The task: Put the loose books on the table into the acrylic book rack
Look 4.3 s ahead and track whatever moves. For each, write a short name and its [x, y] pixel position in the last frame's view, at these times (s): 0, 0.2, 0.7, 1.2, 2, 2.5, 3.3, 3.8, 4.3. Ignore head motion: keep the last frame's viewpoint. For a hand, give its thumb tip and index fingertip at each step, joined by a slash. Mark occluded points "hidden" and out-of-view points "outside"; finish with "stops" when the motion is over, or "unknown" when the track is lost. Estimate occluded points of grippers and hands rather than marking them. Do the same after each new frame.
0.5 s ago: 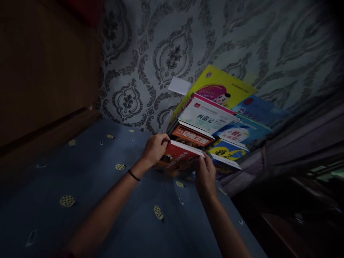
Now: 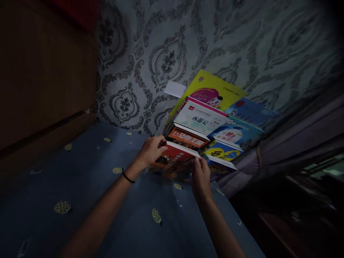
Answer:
left hand: [165, 148]/[166, 146] [164, 147]/[166, 145] [164, 146]/[165, 146] [163, 145]/[167, 139] [164, 145]/[167, 138] [164, 145]/[166, 136] [184, 128]/[181, 112] stops
right hand: [196, 157]/[192, 153] [196, 157]/[191, 154] [195, 155]/[188, 154] [195, 154]/[188, 151] [199, 152]/[196, 147] [209, 151]/[210, 140] [203, 136]/[202, 125] [207, 137]/[204, 128] [215, 133]/[213, 125]

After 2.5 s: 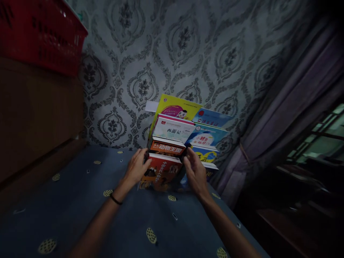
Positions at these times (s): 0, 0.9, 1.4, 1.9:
left hand: [148, 159]/[149, 150] [161, 141]/[158, 128] stops
right hand: [184, 157]/[186, 147] [179, 145]/[176, 135] [182, 145]/[179, 138] [187, 141]/[185, 134]

